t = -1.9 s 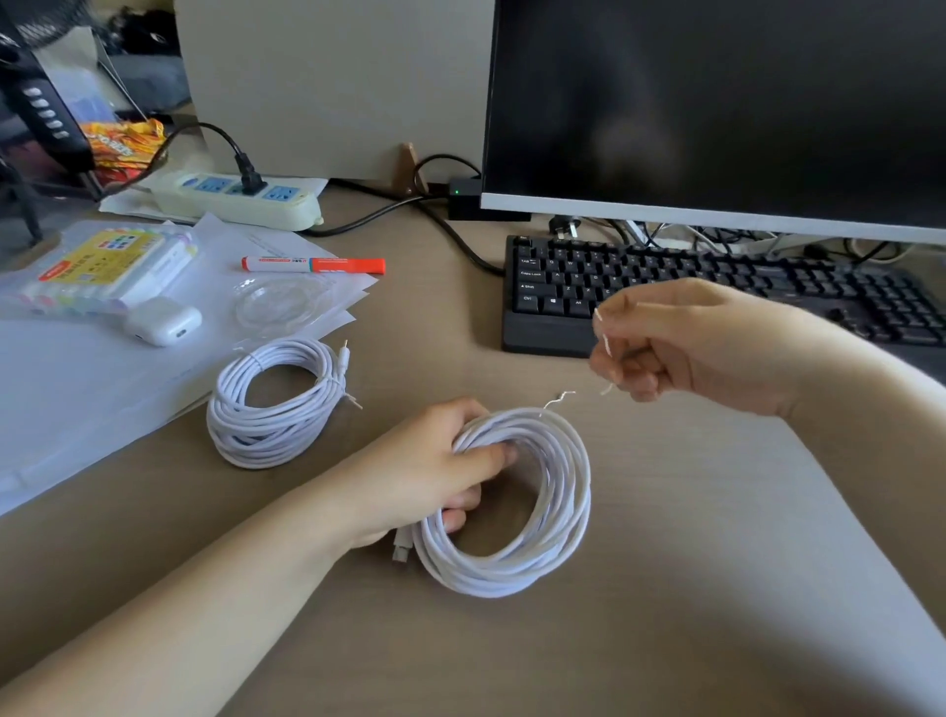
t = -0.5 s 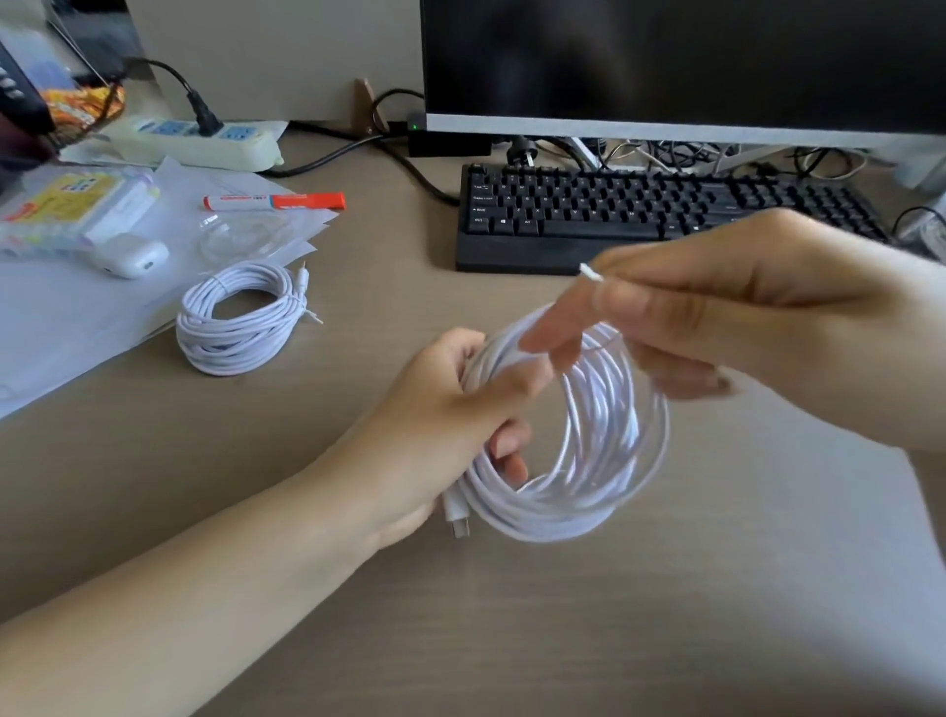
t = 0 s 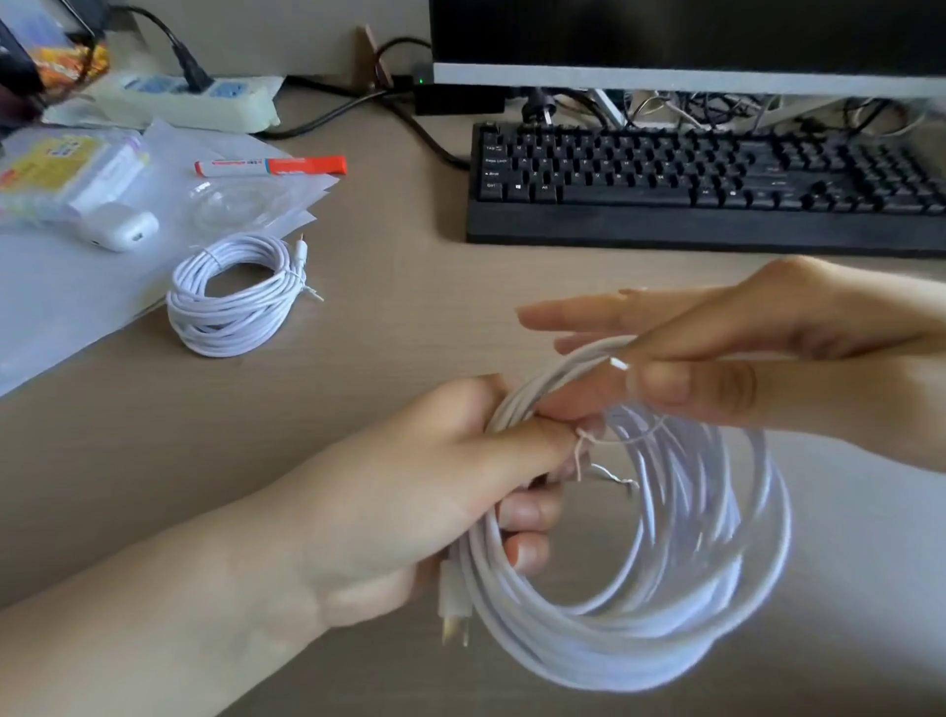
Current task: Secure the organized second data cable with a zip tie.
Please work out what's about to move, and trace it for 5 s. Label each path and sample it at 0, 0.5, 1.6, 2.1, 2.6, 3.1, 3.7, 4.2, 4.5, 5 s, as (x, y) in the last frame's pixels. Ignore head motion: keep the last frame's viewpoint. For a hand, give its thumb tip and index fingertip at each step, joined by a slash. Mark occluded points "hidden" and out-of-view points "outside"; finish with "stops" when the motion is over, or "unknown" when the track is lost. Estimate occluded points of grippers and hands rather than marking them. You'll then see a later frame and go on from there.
coiled white USB cable: (618, 514) (623, 551) (541, 488) (547, 492) (535, 482) (546, 494) (557, 508) (543, 517) (543, 465) (535, 424)
white twist tie: (612, 380) (589, 465) (524, 380) (571, 378) (568, 396) (556, 406) (549, 418) (549, 427) (562, 388) (533, 328)
left hand: (586, 448)/(597, 452) (607, 516)/(594, 490) (559, 425)/(576, 404) (538, 448)/(562, 335) (564, 441)/(598, 334) (592, 449)/(571, 358) (590, 442)/(583, 245) (582, 449)/(542, 229) (592, 434)/(567, 392) (569, 376)/(566, 340)

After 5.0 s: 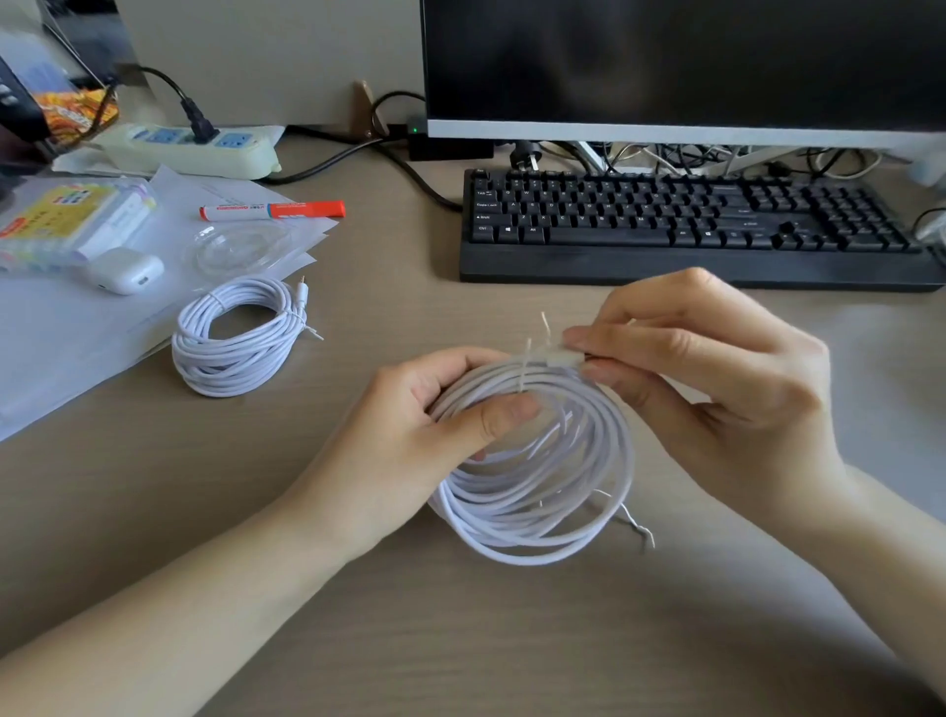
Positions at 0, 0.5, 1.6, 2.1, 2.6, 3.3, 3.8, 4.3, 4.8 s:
coiled white USB cable: (529, 461) (547, 490) (503, 541) hidden hidden (506, 573) (495, 528) (501, 515) (552, 378)
white twist tie: (525, 370) (582, 378) (576, 459) hidden hidden (577, 461) (504, 458) (501, 445) (508, 402)
white twist tie: (627, 513) (627, 513) (627, 513) hidden hidden hidden (617, 487) (632, 491) (578, 502)
left hand: (559, 415)/(556, 381) (598, 432)/(595, 414) (671, 516)/(572, 469) unknown
right hand: (587, 344)/(574, 320) (580, 397)/(557, 384) (574, 454)/(623, 515) unknown

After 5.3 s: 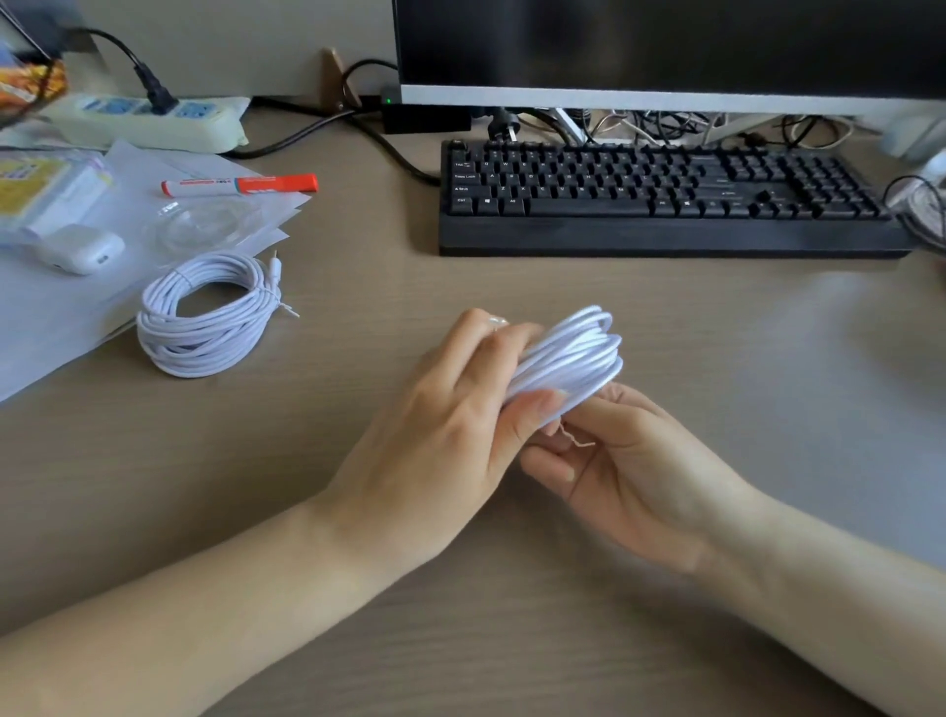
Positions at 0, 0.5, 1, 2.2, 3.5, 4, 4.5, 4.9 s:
coiled white USB cable: (559, 362) (546, 416) (537, 433) (533, 393) (527, 439) (522, 537) (509, 560) (505, 415)
white twist tie: (498, 321) (493, 326) hidden hidden (494, 506) (472, 614) (450, 625) (468, 600)
white twist tie: (569, 436) (564, 426) (581, 380) (537, 359) (572, 358) (569, 403) (557, 434) (564, 392)
left hand: (559, 364)/(540, 334) (541, 346)/(557, 383) (567, 432)/(573, 387) (567, 402)/(532, 159) (571, 395)/(555, 392) (555, 457)/(535, 426) (558, 432)/(535, 409) (548, 406)/(522, 390)
right hand: (520, 407)/(545, 408) (554, 421)/(556, 416) (562, 383)/(565, 381) (519, 354)/(504, 324) (580, 319)/(550, 315) unknown

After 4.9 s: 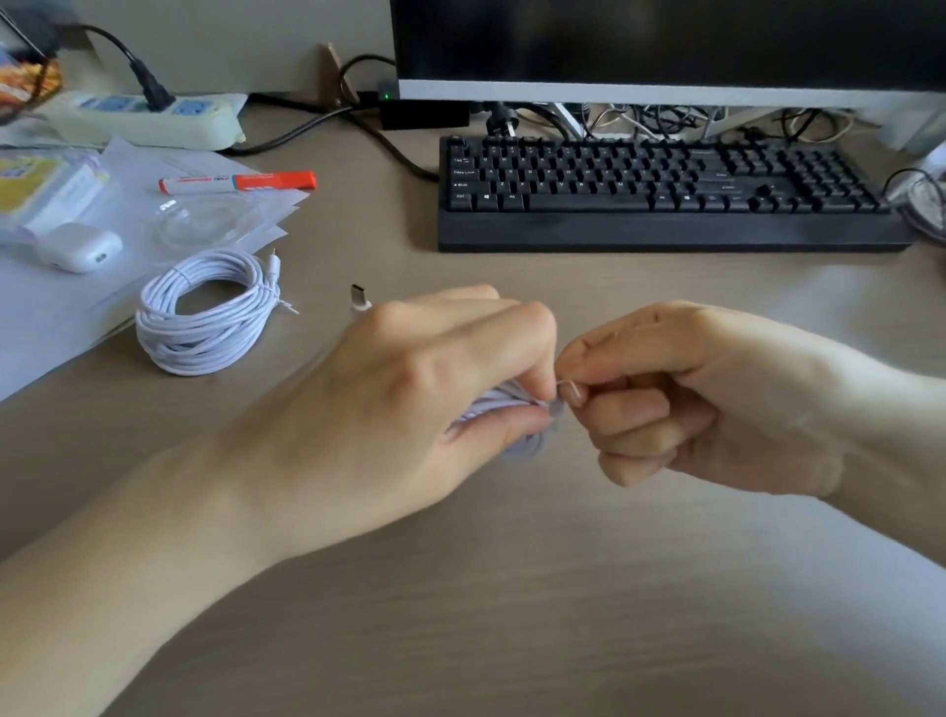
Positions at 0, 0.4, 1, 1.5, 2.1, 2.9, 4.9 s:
coiled white USB cable: (506, 411) (519, 480) (494, 461) (496, 453) (514, 501) (514, 451) (510, 408)
white twist tie: (471, 596) (488, 572) (452, 544) (466, 545) (477, 590) (513, 528) (541, 466)
white twist tie: (565, 387) (551, 379) (545, 383) (546, 358) (548, 391) (529, 365) (493, 355)
left hand: (549, 401)/(523, 385) (551, 422)/(544, 366) (553, 417)/(503, 336) (535, 390)/(476, 332) (543, 409)/(497, 367) (525, 367)/(485, 358) unknown

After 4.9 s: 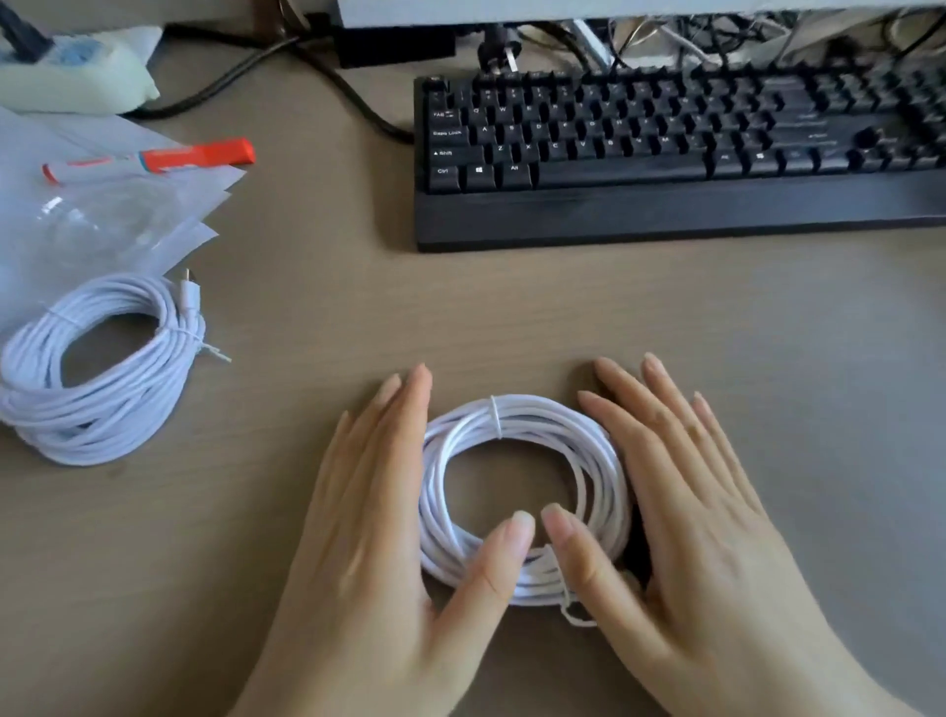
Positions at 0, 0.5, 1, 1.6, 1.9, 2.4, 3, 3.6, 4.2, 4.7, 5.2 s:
coiled white USB cable: (520, 497) (450, 488) (435, 497) (462, 540) (466, 519) (435, 519) (553, 543) outside outside outside outside
coiled white USB cable: (100, 368) (100, 368) (111, 347) (423, 382) (439, 450) (430, 490) (548, 505) outside outside outside outside
white twist tie: (566, 594) (504, 593) (488, 592) (493, 594) (503, 599) hidden hidden hidden hidden hidden hidden
white twist tie: (495, 417) (432, 413) (427, 415) hidden hidden hidden hidden hidden hidden hidden hidden
right hand: (549, 507)/(572, 401) (508, 481)/(484, 395) (462, 467)/(533, 419) (534, 496)/(544, 475) (597, 456)/(549, 475) (472, 477)/(548, 420) (614, 477)/(630, 429) outside outside outside outside

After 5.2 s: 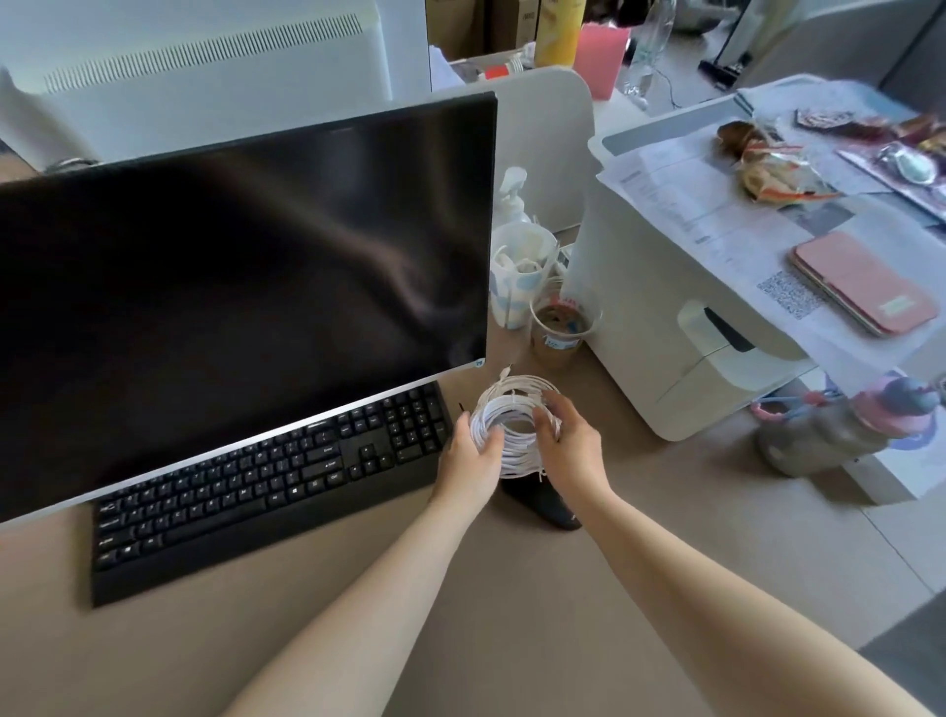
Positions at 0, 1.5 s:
coiled white USB cable: (513, 444) (525, 408)
coiled white USB cable: (511, 430) (524, 401)
left hand: (496, 424)/(477, 410) (531, 425)/(503, 386)
right hand: (540, 407)/(542, 390) (540, 398)/(546, 362)

